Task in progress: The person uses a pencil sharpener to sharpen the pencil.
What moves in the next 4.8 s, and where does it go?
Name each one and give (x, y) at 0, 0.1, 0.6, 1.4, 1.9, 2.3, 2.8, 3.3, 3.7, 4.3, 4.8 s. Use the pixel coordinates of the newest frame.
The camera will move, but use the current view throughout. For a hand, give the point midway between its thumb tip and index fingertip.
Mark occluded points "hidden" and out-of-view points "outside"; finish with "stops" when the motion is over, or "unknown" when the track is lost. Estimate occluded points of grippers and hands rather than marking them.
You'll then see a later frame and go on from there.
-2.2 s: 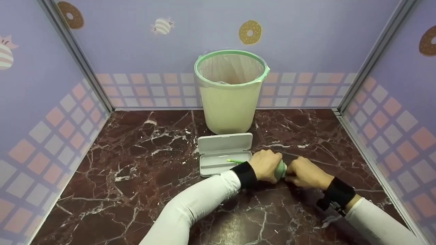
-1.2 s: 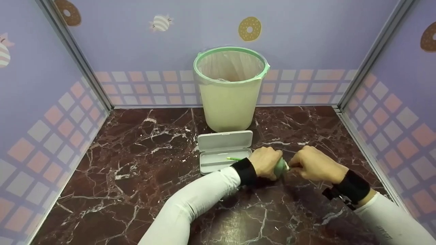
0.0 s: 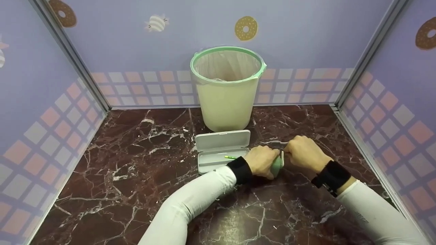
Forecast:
right hand: (290, 153) (290, 153) (288, 163) (283, 173) (284, 177) (291, 172) (288, 166) (289, 158) (287, 156) (285, 155) (282, 160)

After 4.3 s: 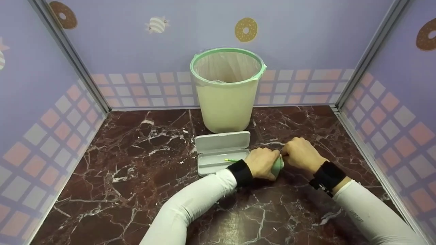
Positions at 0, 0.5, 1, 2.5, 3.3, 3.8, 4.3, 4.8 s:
right hand: (285, 156) (282, 162) (281, 169) (286, 167) (286, 153) (281, 156) (282, 163) (283, 172)

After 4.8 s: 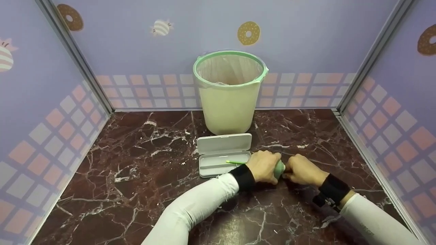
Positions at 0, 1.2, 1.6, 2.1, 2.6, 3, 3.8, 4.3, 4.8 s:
right hand: (284, 175) (289, 179) (295, 171) (291, 162) (289, 160) (287, 161) (287, 170) (285, 175) (286, 179)

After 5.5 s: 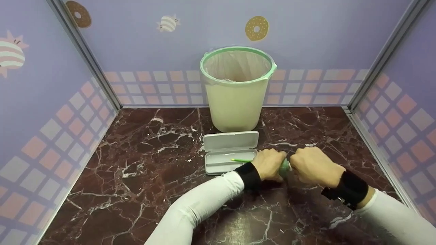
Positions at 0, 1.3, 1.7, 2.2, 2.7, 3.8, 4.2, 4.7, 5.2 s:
right hand: (297, 168) (296, 156) (293, 165) (290, 172) (289, 176) (294, 165) (291, 157) (290, 164) (292, 170)

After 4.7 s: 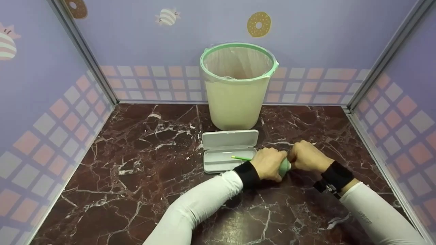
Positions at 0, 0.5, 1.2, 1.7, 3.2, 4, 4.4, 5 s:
right hand: (289, 164) (291, 170) (292, 179) (294, 177) (294, 160) (290, 174) (293, 178) (297, 177)

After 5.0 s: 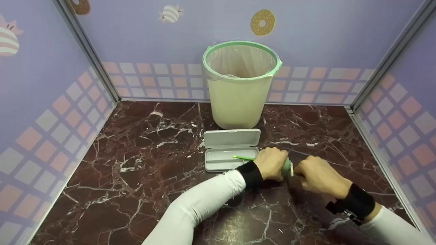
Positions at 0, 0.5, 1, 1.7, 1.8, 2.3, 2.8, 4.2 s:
right hand: (299, 177) (297, 162) (291, 159) (291, 175) (291, 177) (297, 175) (294, 163) (293, 178)

